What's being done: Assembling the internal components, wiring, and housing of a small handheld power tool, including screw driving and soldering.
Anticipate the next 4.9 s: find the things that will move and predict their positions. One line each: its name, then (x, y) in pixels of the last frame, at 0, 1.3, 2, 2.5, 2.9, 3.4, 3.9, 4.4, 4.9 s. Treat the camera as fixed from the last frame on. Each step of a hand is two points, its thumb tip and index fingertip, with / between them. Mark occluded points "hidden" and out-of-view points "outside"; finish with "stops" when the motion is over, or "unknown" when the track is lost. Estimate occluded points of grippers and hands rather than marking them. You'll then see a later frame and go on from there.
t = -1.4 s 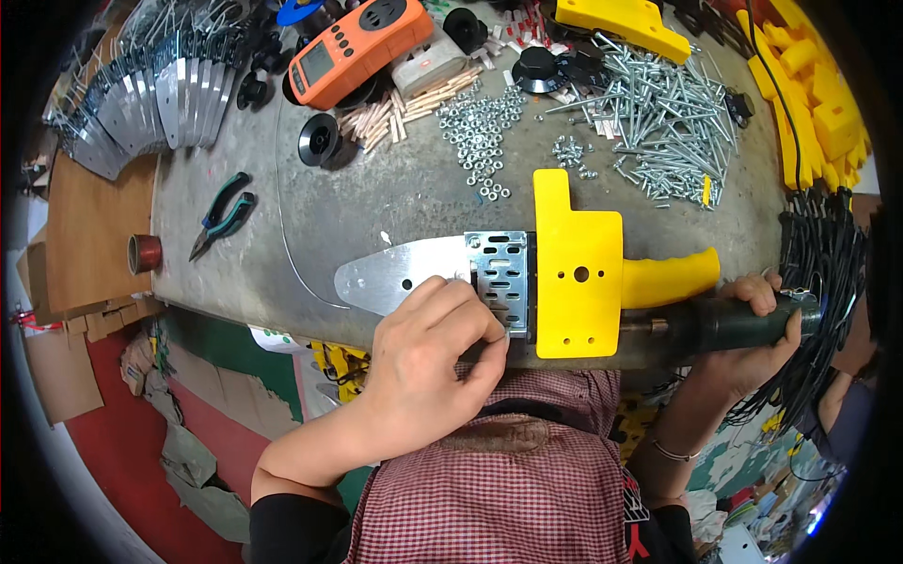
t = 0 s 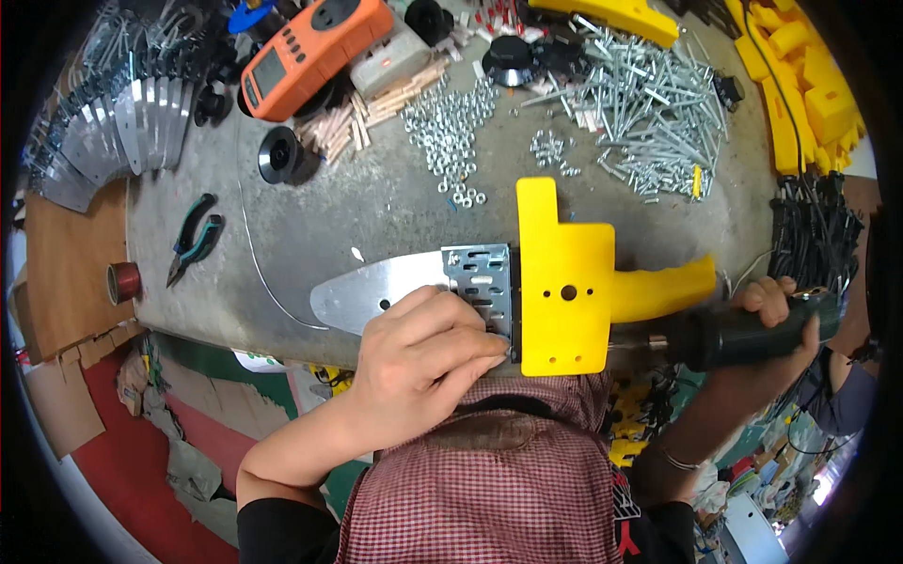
yellow tool housing with metal heating plate: (522, 302) (473, 318) (473, 318) (471, 317) (469, 327) stops
dark green electric screwdriver: (745, 334) (850, 244) stops
indicator light with red and black leads: hidden hidden (533, 2) outside (360, 176) (128, 286) (307, 272) (349, 264) (494, 260)
indicator light with red and black leads: hidden hidden hidden hidden hidden hidden hidden (453, 6) (521, 49)
left hand: (490, 358)/(494, 348) (460, 378)/(438, 272) (459, 378)/(436, 276) (457, 377)/(435, 274) (365, 251)/(348, 195) (148, 260)/(180, 261) (288, 262)/(304, 253) (331, 279)/(334, 263) (478, 305)/(457, 223)
right hand: (820, 324)/(802, 286) (545, 10)/outside (540, 12)/(559, 2) outside (399, 177)/(394, 165) (452, 40)/(453, 31) (451, 12)/(460, 10) (484, 16)/(486, 7) (471, 328)/(466, 323)

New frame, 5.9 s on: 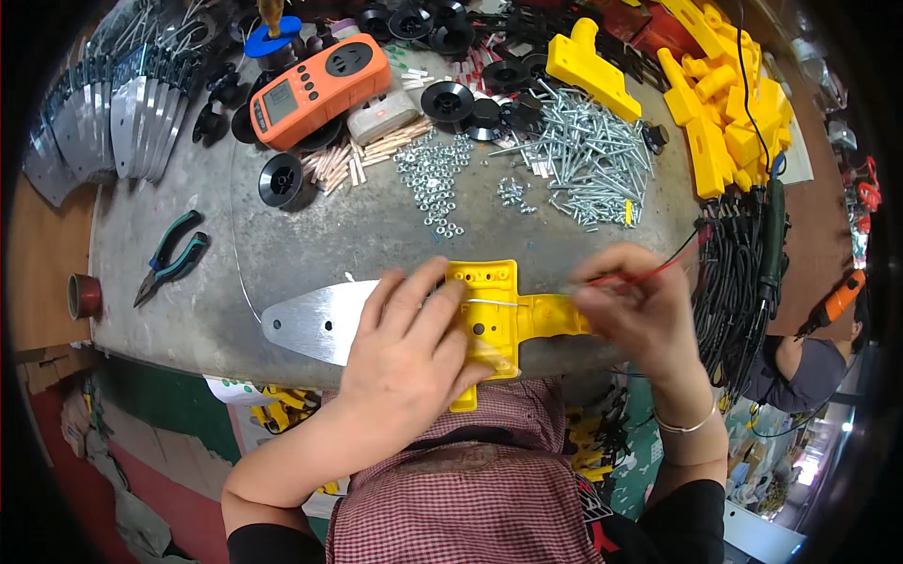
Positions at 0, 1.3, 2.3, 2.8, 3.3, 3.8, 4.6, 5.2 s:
yellow tool housing with metal heating plate: (471, 324) (445, 326) (484, 326) (495, 331) (438, 313) (460, 335) (461, 356) (418, 317)
indicator light with red and black leads: (459, 282) (470, 281) hidden hidden (438, 327) (370, 440) (391, 466) (417, 239)
indicator light with red and black leads: (642, 271) (571, 251) hidden hidden (475, 321) (460, 426) (398, 418) (446, 225)
left hand: (469, 372)/(460, 333) (455, 388)/(423, 276) (483, 401)/(460, 285) (497, 399)/(474, 283) (465, 388)/(424, 267) (443, 357)/(452, 297) (482, 367)/(465, 313) (422, 266)/(423, 228)
right hand: (573, 293)/(574, 281) (543, 276)/(537, 259) (523, 301)/(521, 288) (532, 301)/(537, 292) (573, 341)/(577, 307) (480, 362)/(492, 306) (468, 412)/(513, 340) (486, 288)/(498, 259)

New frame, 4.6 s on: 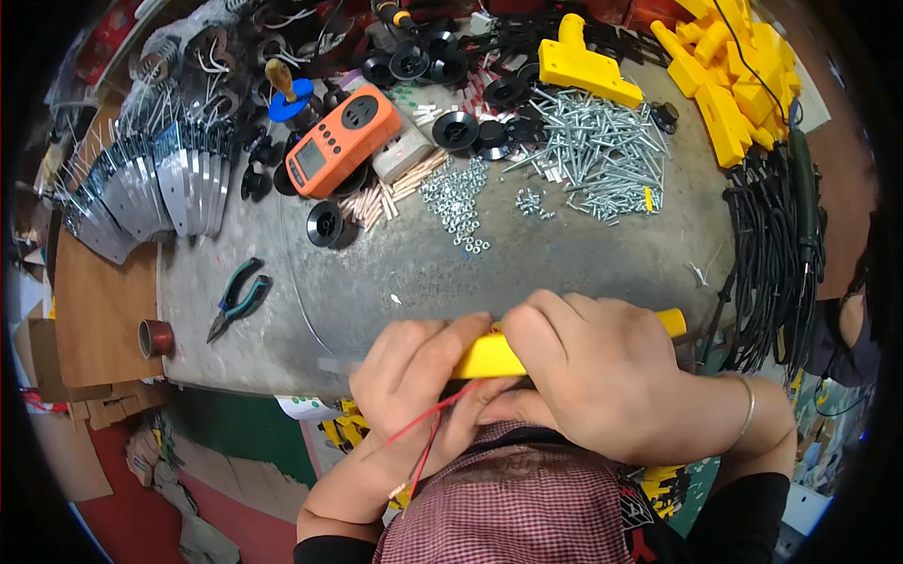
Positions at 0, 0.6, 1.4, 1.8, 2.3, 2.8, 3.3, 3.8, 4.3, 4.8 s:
yellow tool housing with metal heating plate: (483, 357) (453, 328) (493, 333) stops
indicator light with red and black leads: (423, 454) (445, 260) (449, 260) (424, 252) stops
indicator light with red and black leads: (430, 413) (467, 245) (475, 244) (460, 226) (462, 234) (468, 236) (462, 238) stops
left hand: (504, 366)/(479, 319) (452, 283)/(448, 250) (411, 272)/(403, 264) (500, 295)/(504, 278) (478, 304)/(486, 293) (474, 310)/(475, 296) (485, 310)/(487, 296) (475, 310)/(482, 290) (471, 317)/(478, 306) (480, 316)/(479, 310)
right hand: (495, 407)/(527, 339) (511, 295)/(518, 267) (504, 272)/(507, 264) (538, 288)/(540, 279) (539, 292)/(536, 291) (531, 337)/(535, 325) (524, 294)/(521, 289) (510, 282)/(524, 293) (497, 303)/(504, 320) (506, 292)/(514, 335)

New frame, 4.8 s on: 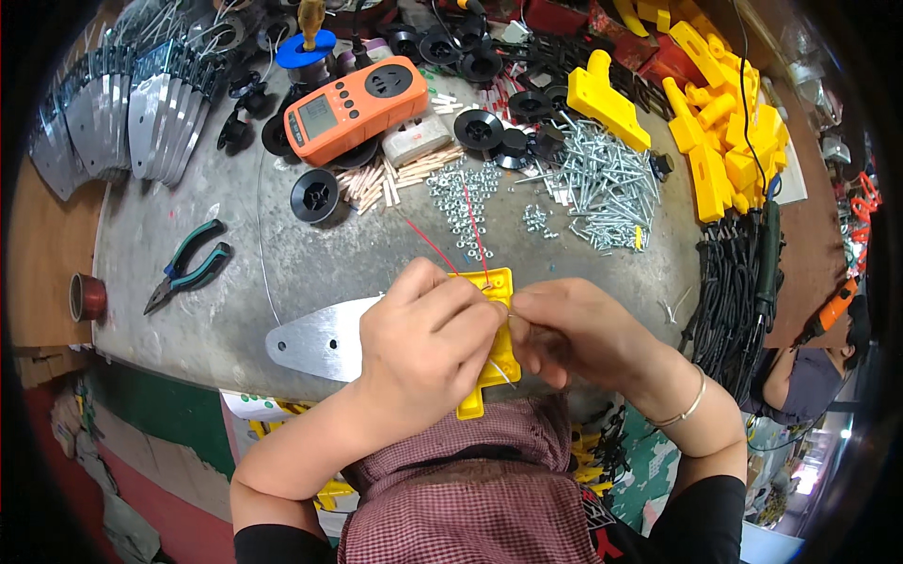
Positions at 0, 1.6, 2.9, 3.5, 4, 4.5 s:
yellow tool housing with metal heating plate: (491, 347) (491, 347) (491, 347) (491, 347) (463, 305) (492, 304)
indicator light with red and black leads: (437, 250) (471, 295) (468, 286) (483, 278) stops
black power cord: hidden hidden hidden hidden (727, 289) (781, 311)
left hand: (487, 323)/(492, 318) (478, 357)/(496, 326) (482, 345)/(498, 330) (440, 349)/(465, 343) (416, 374)/(370, 281) (580, 440)/(596, 408)
right hand: (521, 302)/(519, 346) (521, 359)/(525, 341) (514, 352)/(527, 346) (500, 341)/(508, 351) (722, 320)/(726, 326) (791, 291)/(773, 266)

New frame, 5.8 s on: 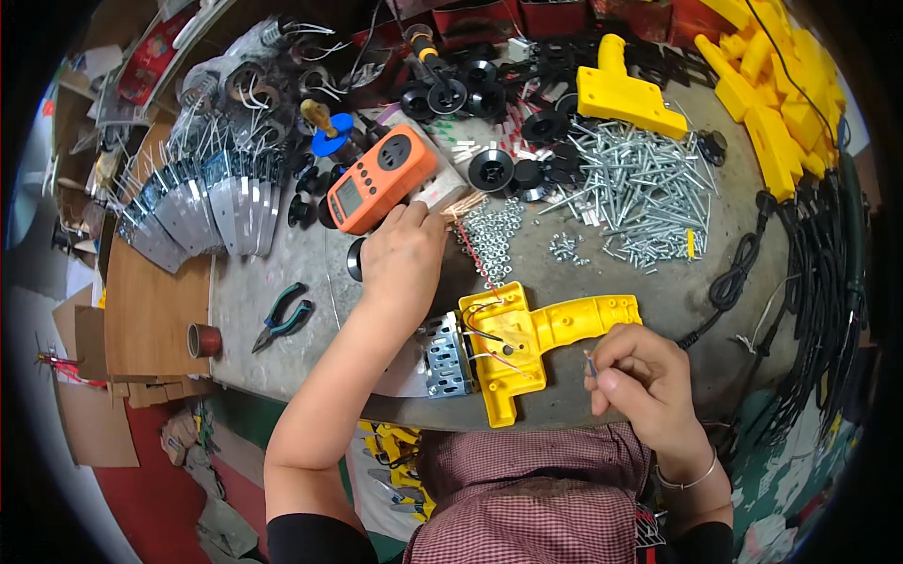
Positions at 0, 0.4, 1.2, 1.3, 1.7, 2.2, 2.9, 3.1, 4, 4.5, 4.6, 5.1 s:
black power cord: (728, 286) (734, 287) (731, 294) (732, 299) (729, 299) (722, 295) (709, 305) (698, 307) (667, 292) (643, 305) (658, 296) (663, 301)
small white insulating sleeve: hidden (474, 345) (535, 371) (542, 374) (534, 383) (548, 396) (569, 444) (566, 430) hidden hidden hidden hidden
left hand: (441, 233)/(439, 224) (467, 331)/(468, 322) (530, 394)/(551, 377) (521, 382)/(527, 364) (526, 390)/(531, 373) (541, 403)/(544, 393) (544, 451)/(543, 440) (519, 426)/(507, 424) (505, 351)/(498, 342) (503, 364)/(506, 355) (501, 363)/(500, 353) (511, 364)/(508, 355)
right hand: (600, 373)/(597, 372) (583, 357)/(587, 346) (562, 394)/(569, 390) (569, 390)/(568, 381) (563, 396)/(562, 383) (581, 403)/(591, 391) (568, 462)/(583, 449) (575, 446)/(591, 433) (528, 347)/(534, 340) (519, 345)/(523, 358) (532, 351)/(538, 349) (535, 370)/(542, 353)

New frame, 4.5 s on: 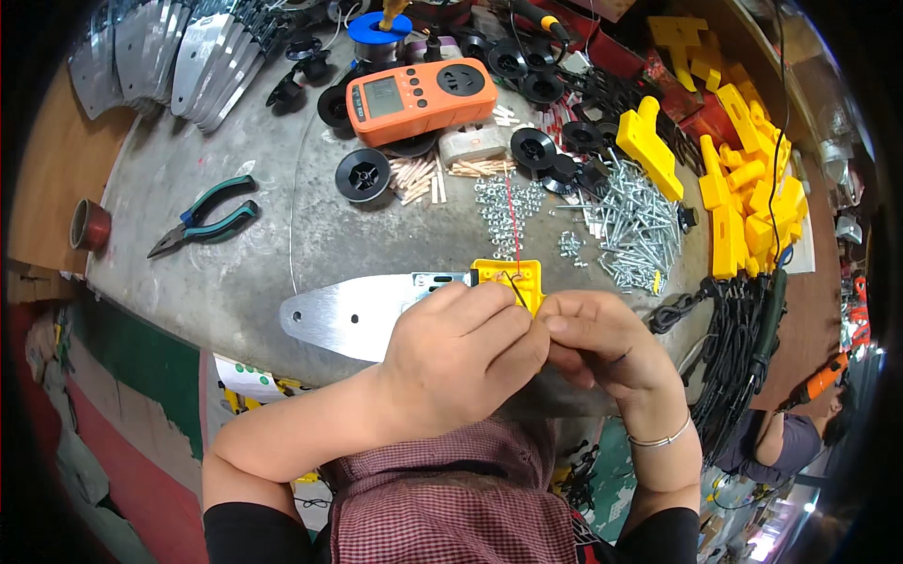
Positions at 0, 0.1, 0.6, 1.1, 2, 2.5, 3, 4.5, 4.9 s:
black power cord: (667, 316) (664, 314) (667, 318) (667, 317) (681, 326) (685, 307) (698, 305) (686, 311) (686, 311)
small white insulating sleeve: hidden hidden hidden hidden (541, 380) (514, 366) (526, 375) hidden hidden
left hand: (513, 343)/(533, 334) (511, 341)/(530, 330) (518, 344)/(532, 334) (518, 348)/(531, 338) (511, 374)/(529, 359) (480, 364)/(490, 355) (490, 213)/(479, 201) (555, 325)/(568, 314) (561, 329)/(571, 320)
right hand: (553, 326)/(544, 340) (542, 335)/(540, 335) (543, 354)/(544, 339) (541, 364)/(546, 350) (547, 415)/(557, 406) (612, 353)/(622, 352) (608, 337)/(604, 341) (585, 334)/(588, 327) (597, 317)/(590, 320)

